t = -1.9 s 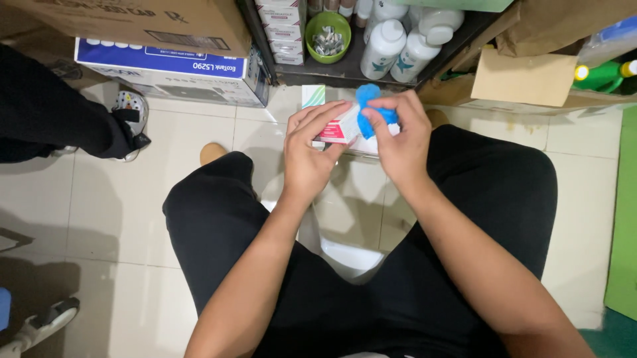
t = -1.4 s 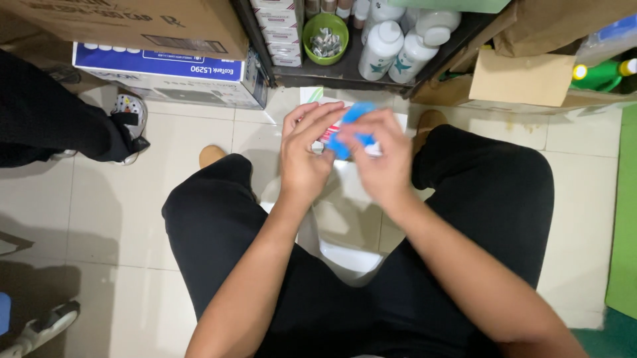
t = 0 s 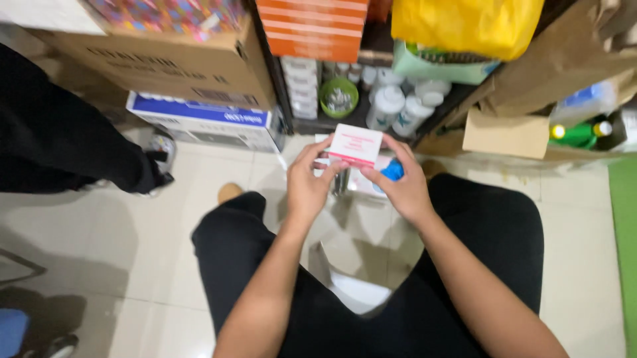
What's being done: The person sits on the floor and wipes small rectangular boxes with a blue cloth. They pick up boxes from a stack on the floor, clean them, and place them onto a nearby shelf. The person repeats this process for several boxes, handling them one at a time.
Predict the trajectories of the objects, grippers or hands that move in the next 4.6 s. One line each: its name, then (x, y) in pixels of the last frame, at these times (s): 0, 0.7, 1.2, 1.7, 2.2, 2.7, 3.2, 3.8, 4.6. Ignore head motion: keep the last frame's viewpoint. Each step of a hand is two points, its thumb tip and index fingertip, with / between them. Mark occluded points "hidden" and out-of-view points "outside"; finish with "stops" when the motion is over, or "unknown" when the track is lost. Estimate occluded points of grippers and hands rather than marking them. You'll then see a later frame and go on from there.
blue cloth: (392, 170) outside outside outside outside outside (414, 167) (397, 145) (391, 147)
white box with green swoosh: (322, 140) (322, 140) (322, 140) (322, 140) (322, 140) (322, 140) (322, 140) (329, 151) (377, 166)
left hand: (350, 164)/(333, 137) outside unknown
right hand: (361, 173)/(380, 138) outside outside outside outside outside (403, 169)/(396, 158) (400, 132)/(383, 133) (397, 151)/(392, 137)

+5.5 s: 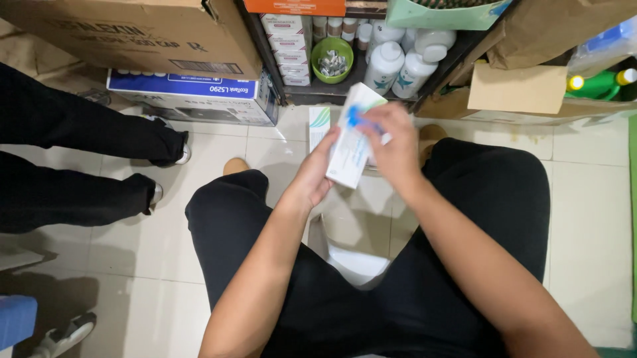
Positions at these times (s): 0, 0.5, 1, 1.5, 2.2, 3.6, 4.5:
blue cloth: (358, 118) (350, 136) (341, 160) (341, 165) (328, 168) (384, 101) (332, 160)
white box with green swoosh: (354, 136) (357, 140) (337, 131) (341, 129) (337, 125) (358, 147) (331, 136)
left hand: (333, 129)/(339, 126) (335, 129)/(350, 138) (333, 127)/(319, 121) (323, 127)/(313, 116) (327, 136)/(324, 110) (345, 135)/(350, 135) (313, 116)/(343, 128)
right hand: (358, 125)/(359, 116) (357, 141)/(353, 131) (336, 169)/(333, 161) (338, 171)/(336, 160) (327, 177)/(324, 170) (378, 107)/(381, 99) (328, 170)/(329, 158)

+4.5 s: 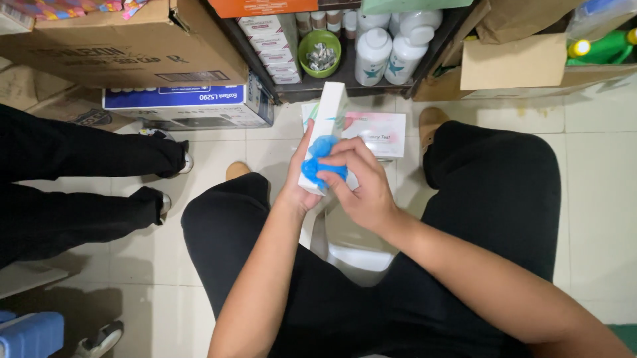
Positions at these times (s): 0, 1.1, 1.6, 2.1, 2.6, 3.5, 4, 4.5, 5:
blue cloth: (321, 162) (317, 147) (357, 124) (355, 130) (369, 113) (350, 171) (378, 148) (432, 128) outside
white box with green swoosh: (322, 137) (319, 156) (286, 120) (317, 128) (329, 134) (301, 149) (329, 118) outside outside
left hand: (303, 119)/(336, 128) (297, 136)/(330, 139) (300, 120)/(279, 116) (336, 140)/(335, 108) (332, 140)/(325, 109) (267, 130)/(304, 122) (301, 132)/(297, 108) (375, 109)/(342, 37) outside
right hand: (318, 172)/(318, 160) (323, 165)/(320, 157) (355, 131)/(354, 120) (348, 138)/(347, 128) (368, 116)/(366, 108) (324, 170)/(319, 140) (355, 144)/(353, 118) (401, 117)/(412, 65) outside

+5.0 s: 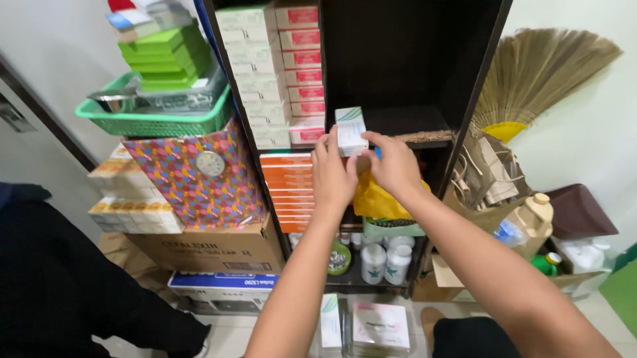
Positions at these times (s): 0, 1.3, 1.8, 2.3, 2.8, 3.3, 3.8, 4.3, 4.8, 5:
blue cloth: (377, 153) (361, 119) (351, 119) (354, 118) (354, 118) (385, 135) (394, 303) (379, 302) (378, 297) (373, 297)
white box with green swoosh: (350, 130) (317, 100) (317, 100) (317, 100) (317, 100) (317, 100) hidden hidden hidden hidden
small blue, green and white medicine box: hidden hidden hidden hidden outside (145, 286) (343, 300) (349, 302) (345, 304) (345, 308)
left hand: (355, 160)/(335, 128) (10, 243)/outside unknown
right hand: (367, 154)/(363, 139) (358, 121)/(359, 99) (350, 121)/(351, 105) (353, 122)/(353, 107) (352, 121)/(353, 108) (380, 128)/(370, 115) (378, 297)/(374, 289) (363, 293)/(352, 287) (366, 301)/(354, 296) (362, 306)/(353, 301)

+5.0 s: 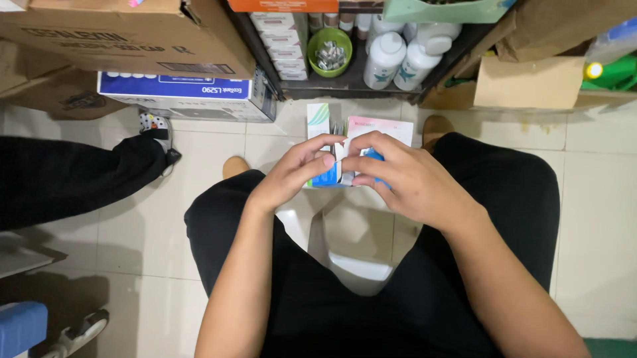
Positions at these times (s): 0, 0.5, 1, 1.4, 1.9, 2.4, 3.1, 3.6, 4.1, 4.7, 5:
blue cloth: (375, 161) (374, 189) (362, 192) (369, 191) (364, 190) (364, 178) (389, 167) (386, 169) (387, 170) (398, 172) (386, 172)
small blue, green and white medicine box: (327, 169) (318, 192) (313, 199) (312, 197) (310, 203) (314, 199) (329, 188) (325, 190) (322, 187) stops
left hand: (328, 159)/(345, 140) (323, 164)/(343, 155) (321, 171)/(338, 161) (321, 168)/(341, 159) (317, 174)/(333, 166) (325, 172)/(340, 176) (335, 156)/(350, 157) (331, 164)/(348, 154) (326, 160)/(346, 151) (328, 159)/(352, 147) (327, 160)/(351, 145)
right hand: (355, 174)/(341, 167) (340, 191)/(332, 175) (340, 208)/(338, 186) (342, 198)/(337, 179) (337, 210)/(324, 186) (347, 205)/(336, 183) (361, 187)/(348, 162) (367, 180)/(353, 165) (353, 184)/(350, 158) (359, 188)/(353, 162) (351, 184)/(345, 164)

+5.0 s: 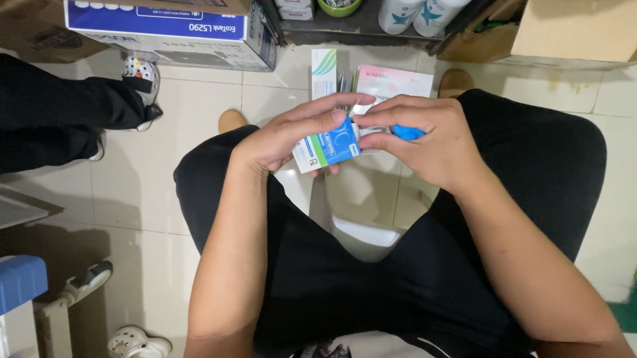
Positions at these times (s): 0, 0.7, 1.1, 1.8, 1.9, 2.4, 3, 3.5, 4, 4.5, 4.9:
blue cloth: (407, 131) (404, 120) (401, 132) (432, 94) (414, 110) (401, 119) (411, 121) (410, 113) (408, 110) (423, 100) (420, 100)
small blue, green and white medicine box: (326, 146) (334, 137) (331, 139) (342, 122) (344, 121) (353, 132) (351, 127) (356, 131) (356, 130) (371, 109) (374, 116)
left hand: (339, 115)/(365, 98) (342, 111)/(356, 83) (338, 104)/(356, 86) (323, 76)/(352, 51) (327, 77)/(353, 51) (345, 101)/(371, 98) (338, 83)/(368, 83) (345, 89)/(373, 91) (348, 88)/(378, 67) (384, 134)/(381, 67) (384, 129)/(370, 68)
right hand: (365, 145)/(360, 121) (361, 126)/(361, 112) (365, 125)/(351, 109) (401, 77)/(394, 61) (385, 96)/(377, 74) (371, 99)/(366, 81) (392, 100)/(371, 88) (378, 104)/(376, 97) (376, 103)/(376, 97) (400, 74)/(400, 70) (405, 67)/(398, 69)

